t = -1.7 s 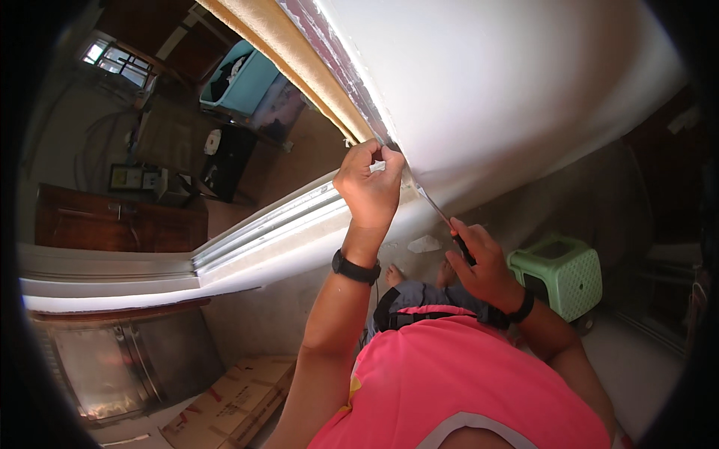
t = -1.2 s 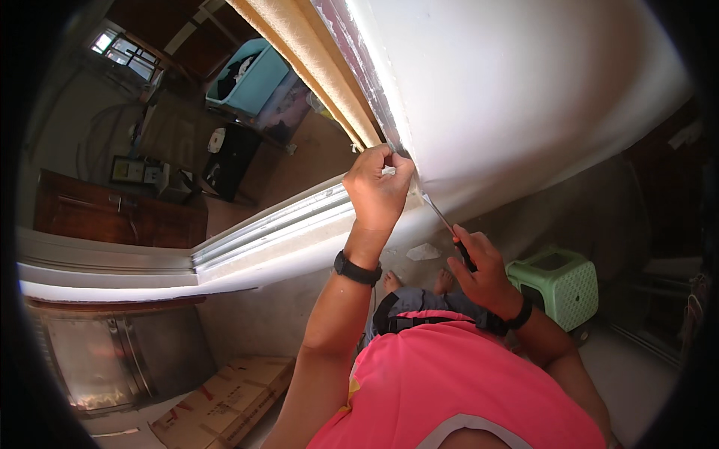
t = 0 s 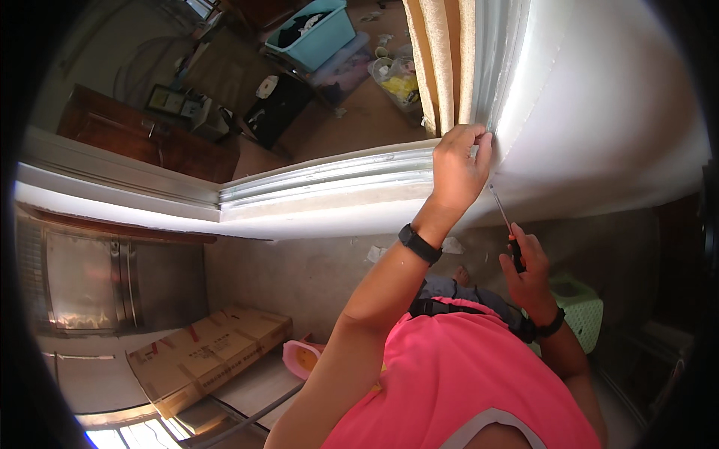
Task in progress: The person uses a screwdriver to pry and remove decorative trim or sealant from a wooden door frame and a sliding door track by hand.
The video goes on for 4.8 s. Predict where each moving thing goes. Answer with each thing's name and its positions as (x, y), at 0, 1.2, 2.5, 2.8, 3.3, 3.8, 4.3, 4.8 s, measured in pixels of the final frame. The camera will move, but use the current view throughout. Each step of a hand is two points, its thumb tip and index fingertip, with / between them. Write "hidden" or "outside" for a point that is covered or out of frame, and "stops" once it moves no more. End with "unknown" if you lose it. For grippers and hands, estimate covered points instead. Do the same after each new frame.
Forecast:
screwdriver with black and orange handle: (509, 230) (505, 232) (502, 236) (494, 232) (498, 215) (501, 212) (504, 221) (506, 240)
left hand: (486, 135)/(483, 132) (480, 139)/(471, 139) (465, 163)/(458, 159) (459, 163)/(455, 160) (467, 197)/(464, 197) (501, 206)/(503, 214) (496, 210)/(498, 215) (477, 182)/(472, 181)
right hand: (504, 258)/(512, 224) (502, 260)/(511, 226) (497, 262)/(508, 228) (494, 262)/(500, 228) (494, 240)/(502, 215) (502, 234)/(509, 214) (504, 233)/(508, 214) (506, 259)/(513, 239)

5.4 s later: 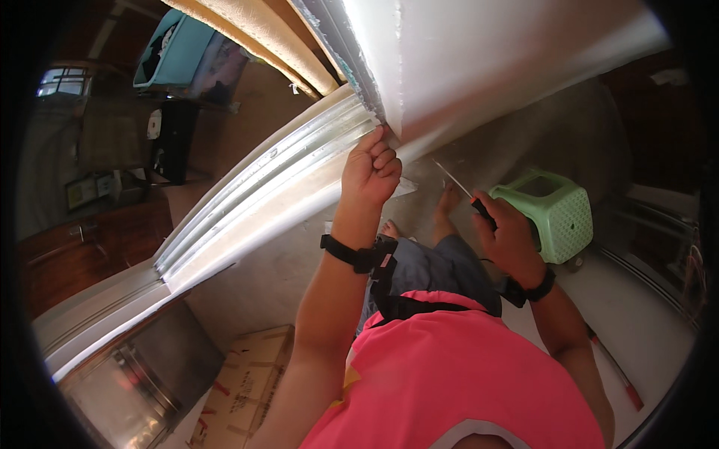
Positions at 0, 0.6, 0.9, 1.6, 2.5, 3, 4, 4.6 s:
screwdriver with black and orange handle: (469, 195) (460, 201) (461, 204) (462, 207) (459, 208) (458, 214) (455, 213) (443, 213)
left hand: (375, 128)/(373, 134) (377, 128)/(375, 134) (378, 126)/(371, 136) (370, 130)/(362, 147) (372, 131)/(366, 135) (363, 137)/(357, 142) (362, 129)/(359, 128) (341, 142)/(344, 145)
right hand: (477, 220)/(476, 189) (471, 224)/(470, 198) (469, 227)/(469, 197) (472, 230)/(471, 202) (469, 233)/(468, 205) (469, 237)/(470, 211) (465, 240)/(465, 211) (453, 240)/(454, 210)

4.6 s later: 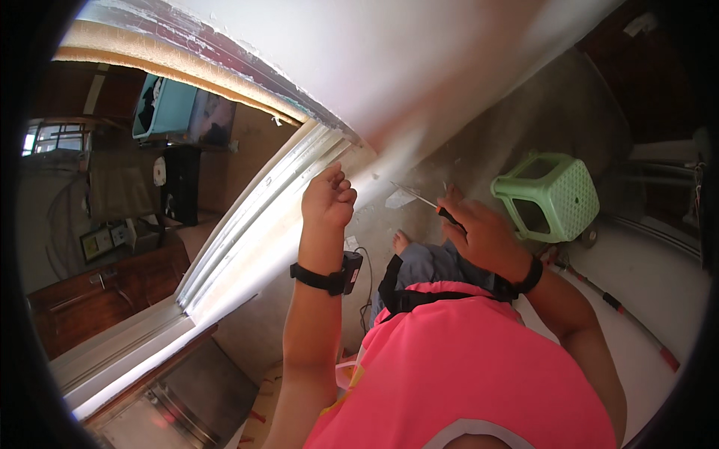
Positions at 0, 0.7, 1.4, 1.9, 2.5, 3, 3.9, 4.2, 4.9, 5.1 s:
screwdriver with black and orange handle: (434, 207) (412, 172) (414, 144) (413, 149) (404, 155) (405, 153) (396, 151) (411, 165) (443, 184) (450, 185)
left hand: (330, 160)/(334, 162) (380, 170)/(373, 158) (422, 160)/(418, 142) (419, 161)/(416, 147) (410, 165)/(407, 152) (412, 167)/(410, 151) (406, 167)/(400, 148) (390, 164)/(384, 152) (360, 144)/(360, 147) (356, 145)/(356, 148)
right hand: (449, 230)/(443, 202) (438, 206)/(424, 174) (433, 172)/(428, 147) (436, 182)/(427, 154) (426, 189)/(420, 164) (427, 196)/(420, 161) (414, 188)/(406, 161) (432, 207)/(428, 174) (466, 220)/(457, 186) (476, 217)/(464, 186)

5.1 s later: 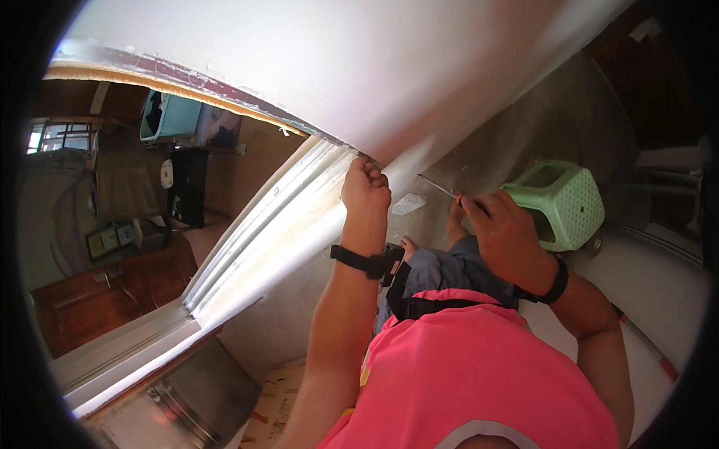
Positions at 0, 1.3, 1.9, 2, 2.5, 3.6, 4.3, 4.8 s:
screwdriver with black and orange handle: (454, 196) (450, 201) (450, 207) (450, 207) (448, 208) (418, 175) (415, 178) (412, 180)
left hand: (363, 155)/(362, 159) (357, 175)/(357, 179) (366, 154)/(361, 159) (368, 152)/(362, 159) (368, 154)/(368, 159) (323, 200)/(327, 198) (365, 197)/(368, 194) (403, 180)/(401, 179)
right hand: (478, 228)/(467, 198) (480, 228)/(466, 204) (476, 230)/(464, 210) (476, 230)/(464, 211) (475, 230)/(463, 211) (434, 204)/(426, 179) (421, 197)/(420, 177) (420, 201)/(419, 182)

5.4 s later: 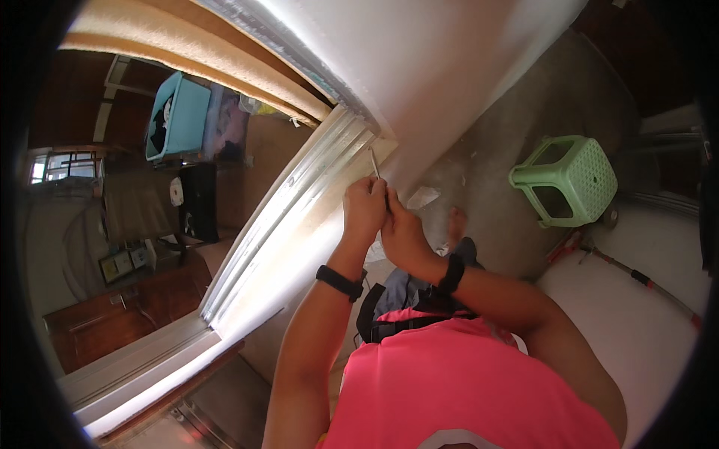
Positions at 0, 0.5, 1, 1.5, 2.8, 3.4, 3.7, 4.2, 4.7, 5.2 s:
screwdriver with black and orange handle: (379, 180) (349, 215) (384, 210) (426, 162) (405, 155) stops
left hand: (381, 181)/(382, 191) (351, 213)/(353, 221) (359, 213)/(362, 218) (399, 148)/(396, 144) (389, 144)/(395, 146) (386, 145)/(395, 147) (388, 147)/(397, 150) (387, 146)/(395, 146) stops
right hand: (384, 212)/(384, 188) (356, 245)/(357, 223) (395, 234)/(393, 209) (433, 176)/(431, 157) (416, 168)/(410, 157) (413, 168)/(408, 155) (414, 171)/(408, 158) (411, 169)/(406, 156) (413, 170)/(408, 158) (417, 170)/(412, 151)

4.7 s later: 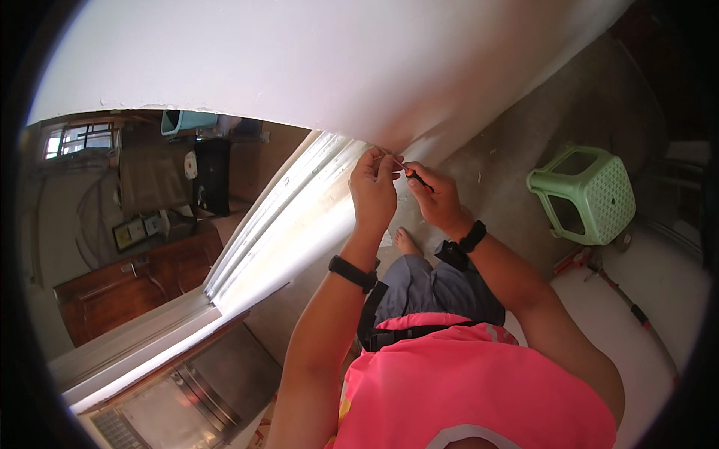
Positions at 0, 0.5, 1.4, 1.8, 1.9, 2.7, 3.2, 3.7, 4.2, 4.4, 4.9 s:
screwdriver with black and orange handle: (404, 169) (404, 168) (391, 165) (390, 162) (388, 162) (384, 162) (377, 156) (394, 165) stops
left hand: (388, 156)/(394, 157) (385, 155)/(391, 154) (372, 149)/(375, 145) (369, 147)/(372, 142) (366, 147)/(369, 142) (364, 145)/(363, 139) (358, 130)/(364, 138) (382, 142)/(388, 149) (394, 142)/(398, 150) (386, 142)/(391, 150) (386, 142)/(390, 150)
right hand: (409, 181)/(406, 167) (411, 184)/(408, 165) (404, 184)/(396, 155) (402, 182)/(393, 152) (400, 182)/(390, 151) (393, 198)/(392, 157) (395, 194)/(387, 146) (409, 194)/(399, 158) stops

